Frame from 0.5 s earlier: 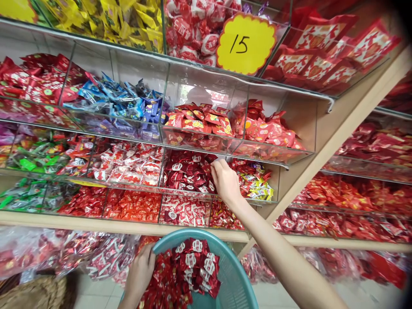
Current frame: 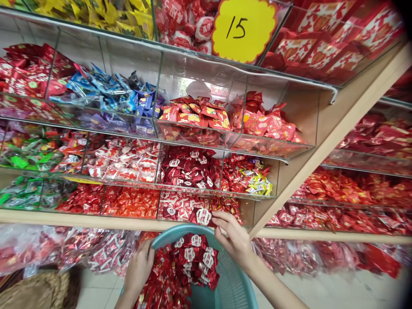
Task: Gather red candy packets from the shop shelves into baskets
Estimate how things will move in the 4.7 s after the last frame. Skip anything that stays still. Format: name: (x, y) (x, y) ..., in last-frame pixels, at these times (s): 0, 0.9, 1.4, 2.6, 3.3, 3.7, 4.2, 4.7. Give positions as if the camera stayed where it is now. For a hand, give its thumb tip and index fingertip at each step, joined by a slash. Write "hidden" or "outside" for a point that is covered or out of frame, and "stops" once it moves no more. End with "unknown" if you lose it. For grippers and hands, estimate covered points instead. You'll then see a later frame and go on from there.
dark red candy packet with white label: (203, 216) (196, 241) hidden (195, 240) stops
dark red candy packet with white label: hidden hidden hidden (182, 172) (205, 229) (202, 258) (198, 254) (209, 248)
right hand: (218, 230)/(212, 221) (205, 248)/(199, 245) unknown

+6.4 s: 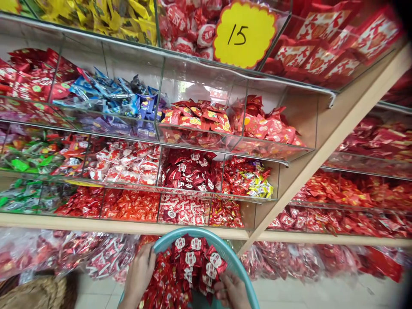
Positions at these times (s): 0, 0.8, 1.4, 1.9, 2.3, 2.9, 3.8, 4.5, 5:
teal plastic basket: (191, 278) (191, 288) (191, 287) (191, 288) (191, 289) (190, 291) (191, 288) (191, 292) (191, 293)
dark red candy packet with white label: (216, 260) (216, 260) (216, 260) (211, 260) (209, 260) (207, 258) (210, 255) stops
right hand: (218, 269)/(220, 274) outside/(208, 308) unknown

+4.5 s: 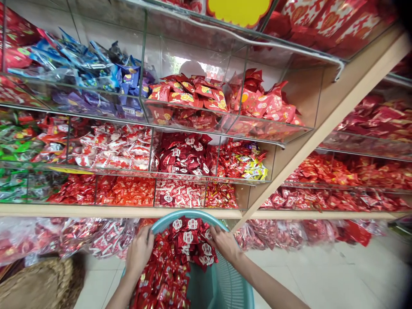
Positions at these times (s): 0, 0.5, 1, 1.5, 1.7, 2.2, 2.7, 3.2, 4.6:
right hand: (210, 240)/(211, 231) (209, 246)/(209, 236) (205, 231)/(201, 223) (200, 231)/(197, 226) (209, 275)/(207, 278) (205, 264)/(196, 258) (206, 279)/(198, 276) (205, 277)/(192, 260) (198, 182)/(198, 185)

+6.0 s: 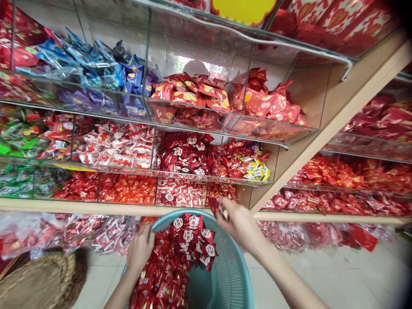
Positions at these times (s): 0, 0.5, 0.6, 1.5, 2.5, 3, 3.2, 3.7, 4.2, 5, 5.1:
dark red candy packet with white label: (215, 204) (206, 247) (203, 246) (207, 246) (202, 245) stops
right hand: (219, 214)/(215, 205) (214, 251)/(207, 246) (214, 252)/(207, 248) (210, 249)/(210, 244) (208, 251)/(200, 240) unknown

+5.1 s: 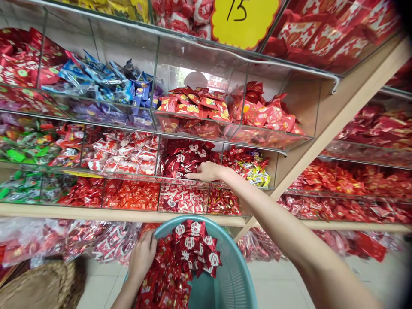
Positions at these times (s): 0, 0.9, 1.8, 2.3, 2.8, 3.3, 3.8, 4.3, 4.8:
dark red candy packet with white label: (194, 172) (202, 230) (207, 244) stops
dark red candy packet with white label: hidden hidden hidden hidden hidden hidden (194, 163) (209, 164) (207, 197)
right hand: (184, 178)/(199, 177) (207, 243)/(207, 240) (215, 255)/(210, 240) (211, 252)/(207, 240) (207, 253)/(207, 236) (202, 188)/(201, 190) (199, 169)/(196, 168) (210, 168)/(206, 169) (220, 211)/(215, 203)

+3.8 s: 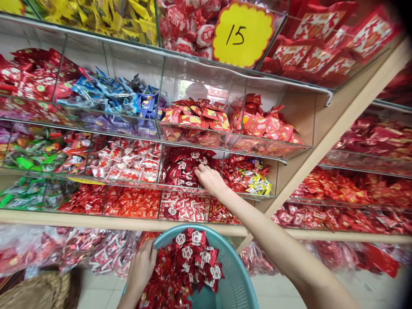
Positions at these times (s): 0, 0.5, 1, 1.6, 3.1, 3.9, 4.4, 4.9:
dark red candy packet with white label: (196, 171) (211, 172) (209, 205) (219, 248) (213, 252) (213, 252) (213, 252) hidden
dark red candy packet with white label: hidden hidden hidden hidden (189, 179) (198, 180) (201, 210) (212, 257)
right hand: (201, 176)/(198, 175) (212, 176)/(208, 177) (222, 219)/(217, 211) (226, 251)/(223, 253) (190, 172)/(198, 182) (195, 173)/(196, 177) (212, 206)/(217, 210) (220, 252)/(221, 252)

